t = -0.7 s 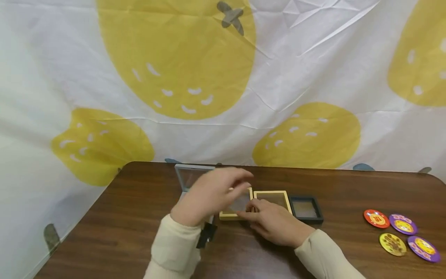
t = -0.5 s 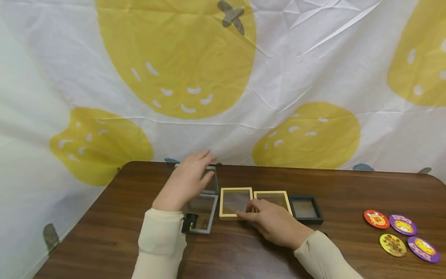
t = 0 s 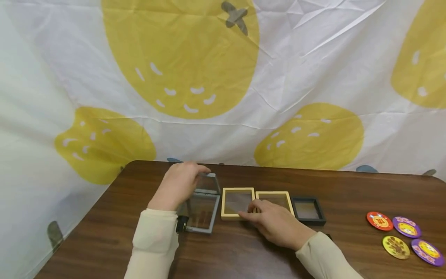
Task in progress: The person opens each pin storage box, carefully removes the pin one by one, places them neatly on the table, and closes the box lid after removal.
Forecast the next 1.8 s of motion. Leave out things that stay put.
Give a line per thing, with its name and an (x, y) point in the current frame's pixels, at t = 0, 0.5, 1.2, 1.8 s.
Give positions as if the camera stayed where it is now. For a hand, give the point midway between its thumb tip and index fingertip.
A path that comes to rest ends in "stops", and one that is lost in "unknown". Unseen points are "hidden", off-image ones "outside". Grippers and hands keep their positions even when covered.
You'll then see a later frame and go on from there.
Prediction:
left hand: (204, 171) (198, 209) (201, 217) (203, 216)

